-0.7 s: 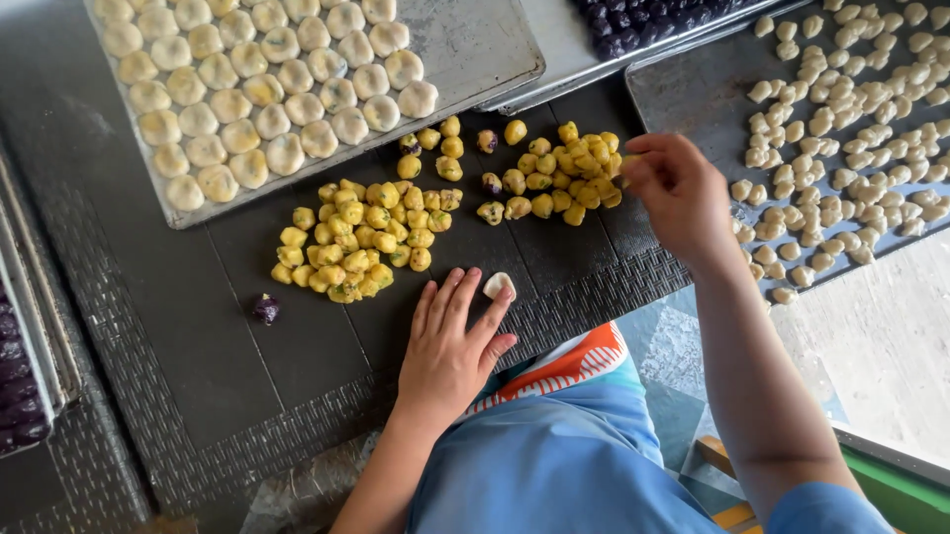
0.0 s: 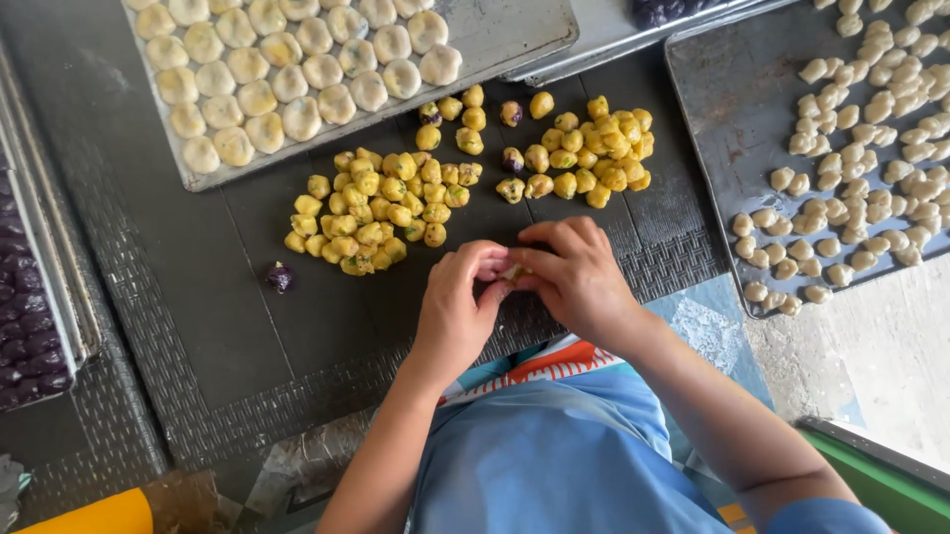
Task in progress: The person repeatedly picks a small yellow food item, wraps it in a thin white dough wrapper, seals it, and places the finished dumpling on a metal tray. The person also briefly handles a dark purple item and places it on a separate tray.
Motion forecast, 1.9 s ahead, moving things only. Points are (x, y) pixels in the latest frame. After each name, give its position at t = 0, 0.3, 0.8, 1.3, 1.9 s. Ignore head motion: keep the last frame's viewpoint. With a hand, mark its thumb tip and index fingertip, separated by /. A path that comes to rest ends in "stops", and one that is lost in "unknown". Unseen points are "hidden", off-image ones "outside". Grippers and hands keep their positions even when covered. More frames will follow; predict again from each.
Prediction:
small yellow filling ball: (570, 240) (525, 282) hidden hidden hidden
left hand: (512, 285)/(507, 258) (509, 285)/(504, 260) (513, 271)/(501, 243) (501, 273)/(491, 261) (505, 294)/(478, 251)
right hand: (511, 278)/(514, 256) (515, 305)/(516, 262) (526, 258)/(510, 257) (509, 270)/(502, 233) (502, 289)/(492, 236)

